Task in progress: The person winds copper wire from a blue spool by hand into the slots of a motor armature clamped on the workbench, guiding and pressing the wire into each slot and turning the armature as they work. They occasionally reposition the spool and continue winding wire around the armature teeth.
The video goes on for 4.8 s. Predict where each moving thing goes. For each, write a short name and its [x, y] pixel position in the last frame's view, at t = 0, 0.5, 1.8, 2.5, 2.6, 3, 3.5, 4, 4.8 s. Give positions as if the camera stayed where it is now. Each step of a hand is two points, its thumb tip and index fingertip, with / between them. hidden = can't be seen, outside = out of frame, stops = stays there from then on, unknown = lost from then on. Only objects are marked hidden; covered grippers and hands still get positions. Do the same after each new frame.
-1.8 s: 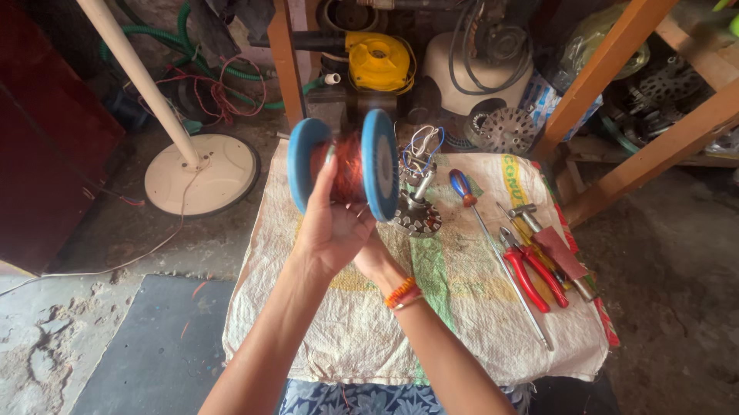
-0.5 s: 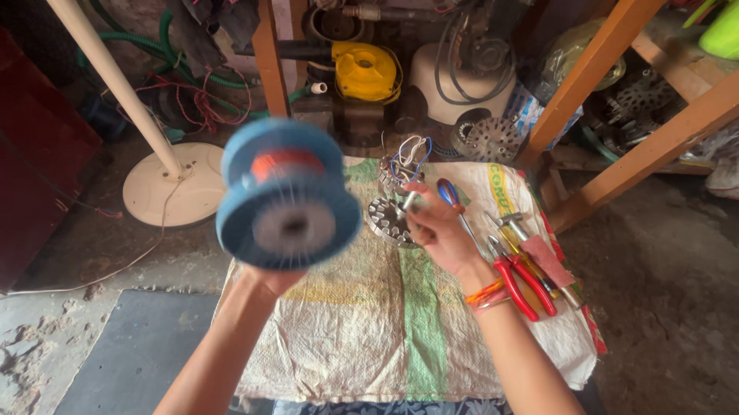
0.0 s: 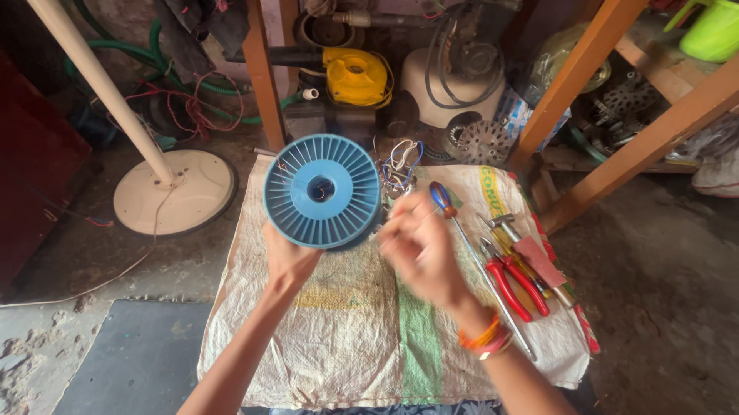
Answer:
blue spool of copper wire: [322, 196] [298, 194] [271, 222] [287, 233] [279, 222] [282, 224] [314, 241] [301, 236] [297, 228]
left hand: [332, 221]/[318, 196] [279, 206]/[303, 193] [282, 227]/[260, 211] [269, 223]/[290, 223] [261, 219]/[285, 211] [307, 240]/[274, 218] [287, 245]/[321, 237] [317, 258]/[293, 234] [316, 247]/[298, 230]
right hand: [383, 241]/[386, 234] [363, 248]/[368, 238] [339, 278]/[345, 272] [363, 252]/[365, 241] [354, 272]/[356, 258] [369, 254]/[377, 251] [365, 260]/[363, 241] [363, 262]/[360, 246] [335, 304]/[335, 304]

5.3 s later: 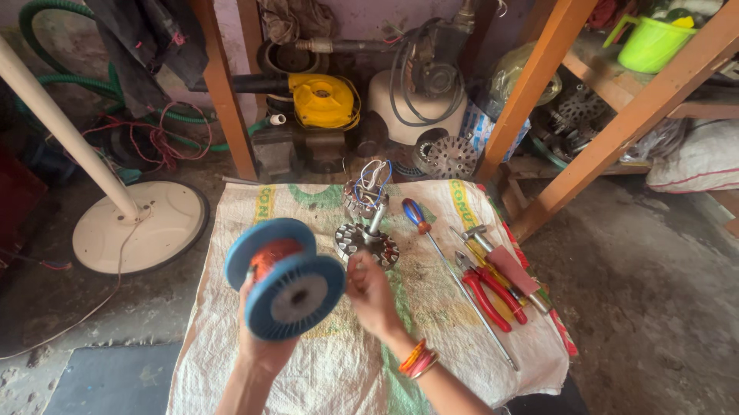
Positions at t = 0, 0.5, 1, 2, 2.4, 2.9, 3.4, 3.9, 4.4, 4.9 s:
blue spool of copper wire: [284, 277] [278, 270] [273, 261] [279, 260] [290, 291] [235, 254] [272, 255] [262, 260] stops
thin copper wire strand: hidden [319, 298] [318, 305] [315, 316] hidden hidden hidden hidden hidden hidden
left hand: [249, 278]/[284, 267] [295, 295]/[252, 267] [246, 277]/[275, 258] [268, 262]/[274, 252] [294, 301]/[281, 273] [220, 261]/[236, 244] [292, 269]/[250, 249] [354, 333]/[348, 312] [363, 271]/[370, 270] [346, 273]/[350, 260]
right hand: [346, 283]/[344, 276] [333, 291]/[343, 293] [335, 301]/[340, 297] [330, 317]/[337, 309] [360, 269]/[375, 269] [327, 317]/[333, 317] [376, 284]/[376, 281] [402, 266]/[401, 256] [408, 267]/[413, 249] [387, 272]/[392, 247]

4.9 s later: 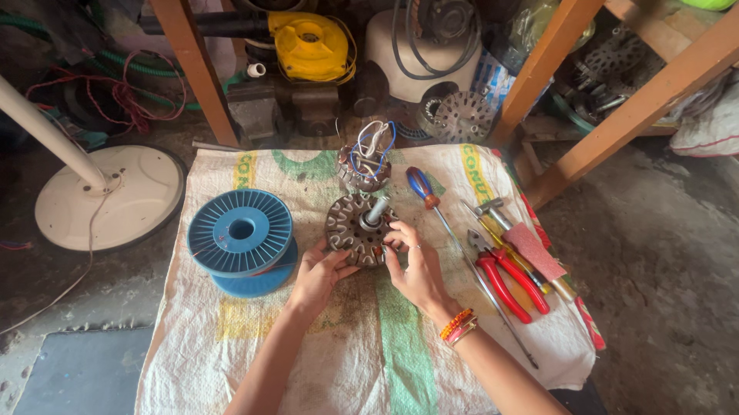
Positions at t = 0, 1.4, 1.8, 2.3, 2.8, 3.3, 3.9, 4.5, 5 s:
thin copper wire strand: hidden [390, 233] [385, 238] [378, 244] [378, 243] [374, 265] [366, 264] [371, 257] [374, 263]
left hand: [343, 249]/[347, 234] [357, 263]/[310, 227] [371, 257]/[376, 227] [360, 260]/[368, 227] stops
right hand: [389, 249]/[394, 222] [398, 233]/[402, 220] [398, 235]/[402, 222] [393, 245]/[400, 231] [388, 243]/[403, 218] [404, 255]/[420, 248] [387, 250]/[396, 230] [389, 255]/[396, 237] [403, 236]/[429, 211]

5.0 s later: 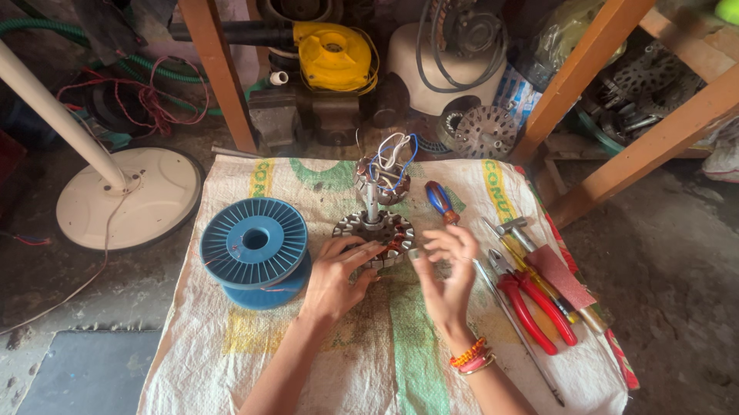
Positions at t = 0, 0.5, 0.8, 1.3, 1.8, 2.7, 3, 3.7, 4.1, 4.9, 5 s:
thin copper wire strand: [387, 278] [383, 285] [389, 287] [390, 298] [360, 315] [384, 285] [384, 274] [352, 325] [384, 271] [427, 249] [443, 249]
right hand: [418, 251]/[447, 227] [403, 263]/[422, 231] [408, 263]/[421, 231] [411, 262]/[416, 247] [402, 280]/[408, 277] [387, 275]/[389, 256] [396, 270]/[402, 254] [406, 258]/[437, 223] [394, 269]/[407, 234] [472, 250]/[493, 244] [482, 251]/[505, 247]

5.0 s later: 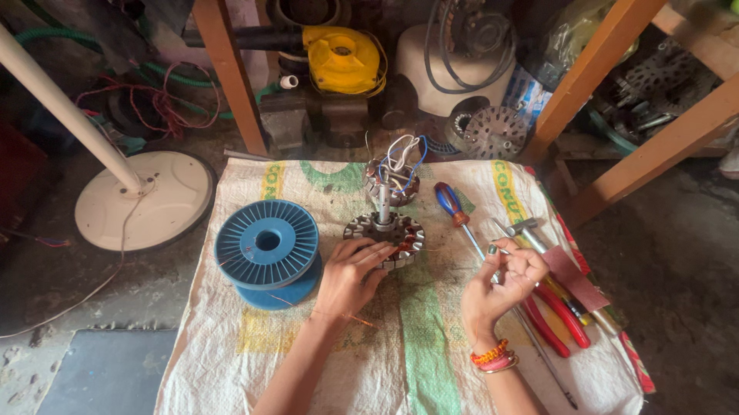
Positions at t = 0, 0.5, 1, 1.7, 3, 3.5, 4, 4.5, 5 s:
thin copper wire strand: [453, 250] [407, 258] [443, 249] [428, 258] [445, 254] [423, 260] [410, 285] [436, 250] [438, 267]
right hand: [492, 253]/[516, 248] [416, 258]/[409, 243] [473, 248]/[465, 235] [419, 269]/[412, 263] [480, 254]/[475, 240] [417, 259]/[416, 246] [401, 280]/[397, 282] [444, 251]/[445, 237] [421, 263]/[417, 251]

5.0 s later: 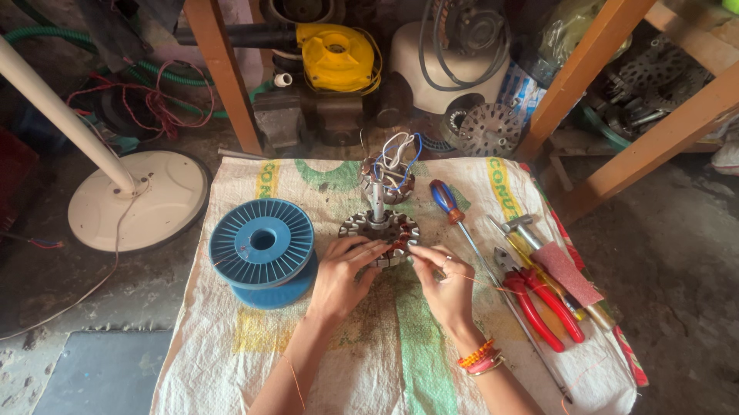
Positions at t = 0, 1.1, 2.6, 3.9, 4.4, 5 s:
thin copper wire strand: [434, 264] [433, 252] [433, 247] [429, 255] [428, 250] [406, 265]
right hand: [417, 260]/[413, 249] [457, 255]/[459, 250] [477, 249]/[476, 229] [440, 259]/[433, 251] [458, 246]/[459, 232] [411, 267]/[402, 256]

